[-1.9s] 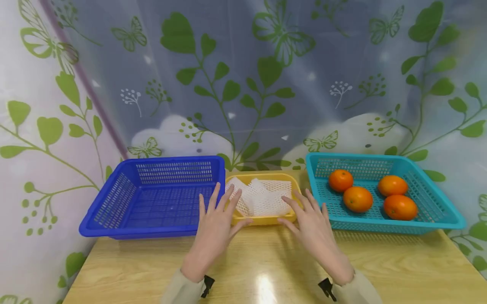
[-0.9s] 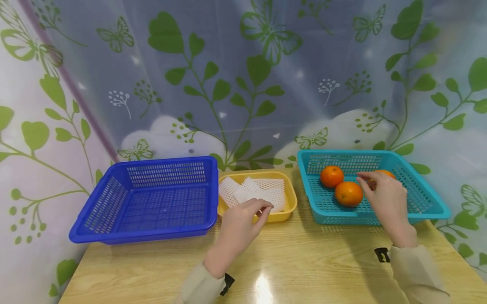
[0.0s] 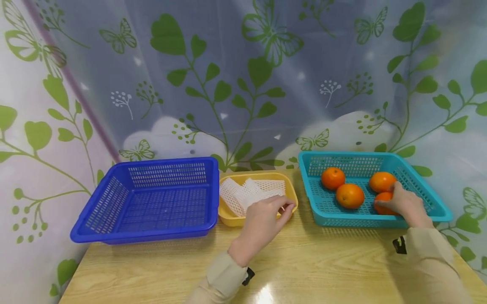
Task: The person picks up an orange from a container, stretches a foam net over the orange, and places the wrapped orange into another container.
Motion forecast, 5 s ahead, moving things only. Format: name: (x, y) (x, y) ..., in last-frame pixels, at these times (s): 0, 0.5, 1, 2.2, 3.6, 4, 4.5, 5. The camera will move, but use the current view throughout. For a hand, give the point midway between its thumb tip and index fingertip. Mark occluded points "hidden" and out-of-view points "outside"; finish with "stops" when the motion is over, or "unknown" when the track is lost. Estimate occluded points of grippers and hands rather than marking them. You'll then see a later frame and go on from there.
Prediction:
orange: (387, 203) (374, 185) (345, 191) (291, 213) (261, 250) stops
left hand: (292, 203) (300, 202) (312, 196) (288, 209) (264, 245) stops
right hand: (379, 194) (366, 181) (337, 186) (294, 208) (262, 245) (266, 220) (261, 194) (263, 194)

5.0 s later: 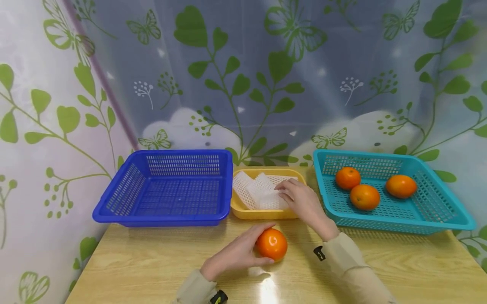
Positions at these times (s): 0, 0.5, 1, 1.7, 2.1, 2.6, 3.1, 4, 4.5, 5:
orange: (272, 245) (270, 245) (269, 246) (269, 246) (269, 246) (269, 246) (269, 246) (269, 245) (269, 242) (268, 228)
white foam net sleeve: (274, 198) (276, 178) (286, 177) (272, 193) (282, 206) (277, 216) (272, 219) (269, 243) (268, 240) (267, 230)
left hand: (273, 237) (273, 237) (267, 204) (257, 192) (270, 198) (273, 204) (263, 203) (257, 224) (255, 224) (254, 209)
right hand: (276, 190) (286, 173) (294, 179) (291, 193) (282, 203) (278, 208) (284, 205) (282, 226) (279, 228) (279, 211)

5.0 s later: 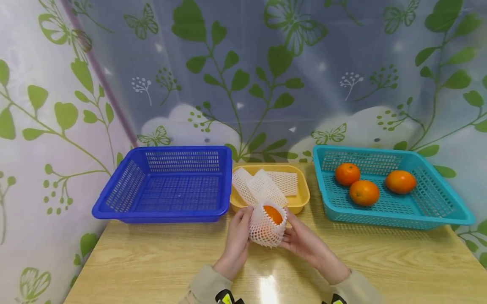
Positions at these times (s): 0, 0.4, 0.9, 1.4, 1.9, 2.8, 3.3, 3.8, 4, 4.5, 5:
orange: (268, 225) (268, 227) (267, 222) (268, 213) (265, 210) (269, 212) (270, 209) (242, 187) (209, 172) (202, 189) (205, 197)
white foam net sleeve: (267, 226) (268, 229) (268, 225) (268, 214) (264, 212) (268, 212) (270, 209) (242, 190) (210, 174) (202, 189) (205, 195)
left hand: (254, 205) (255, 203) (258, 201) (270, 203) (264, 199) (267, 200) (268, 199) (243, 180) (214, 168) (205, 184) (206, 182)
right hand: (279, 207) (274, 211) (277, 205) (280, 203) (275, 205) (273, 210) (274, 207) (285, 200) (305, 187) (338, 175) (355, 174)

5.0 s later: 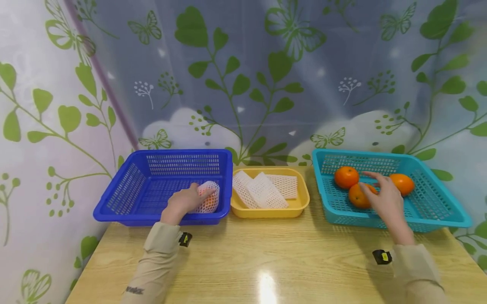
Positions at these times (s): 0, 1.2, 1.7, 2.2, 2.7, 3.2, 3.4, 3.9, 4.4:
orange: (362, 196) (359, 188) (323, 182) (282, 207) (276, 212) (270, 236) (268, 242) stops
white foam net sleeve: (207, 197) (196, 198) stops
left hand: (207, 185) (216, 170) (257, 178) (284, 197) (279, 206) (272, 231) (270, 236) stops
right hand: (354, 177) (353, 183) (319, 185) (280, 208) (280, 209) (274, 227) (271, 233) (269, 232) (277, 190)

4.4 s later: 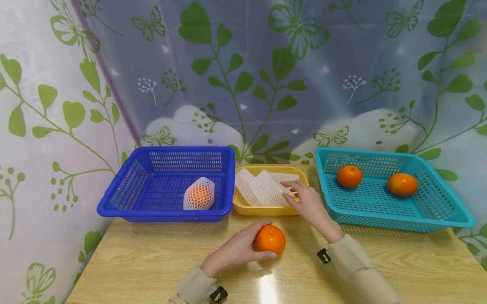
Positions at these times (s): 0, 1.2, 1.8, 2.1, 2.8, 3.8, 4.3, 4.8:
white foam net sleeve: (268, 189) (275, 174) (282, 178) (282, 185) (275, 190) (280, 210) (274, 216) (272, 224)
left hand: (272, 233) (272, 232) (266, 199) (263, 198) (262, 197) (272, 199) (271, 203) (257, 205)
right hand: (280, 188) (284, 175) (282, 184) (281, 190) (276, 197) (274, 206) (279, 202) (285, 212)

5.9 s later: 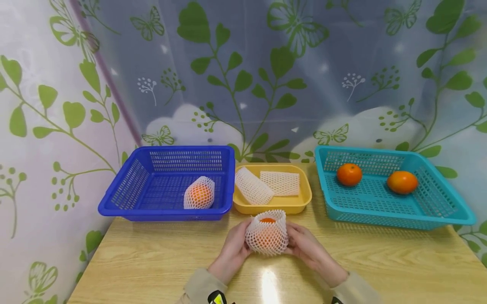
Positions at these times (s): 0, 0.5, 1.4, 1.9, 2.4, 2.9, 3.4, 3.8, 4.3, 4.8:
orange: (268, 236) (268, 226) (268, 221) (269, 216) (270, 221) (273, 209) (271, 209) (253, 197) (172, 170) (173, 192)
white foam net sleeve: (267, 233) (268, 228) (268, 224) (269, 217) (270, 222) (273, 212) (271, 211) (254, 199) (174, 172) (174, 191)
left hand: (254, 215) (255, 204) (260, 205) (261, 206) (257, 194) (263, 196) (270, 201) (253, 190) (178, 167) (174, 184)
right hand: (279, 219) (278, 211) (281, 207) (274, 211) (272, 214) (279, 206) (277, 209) (277, 202) (306, 196) (316, 192)

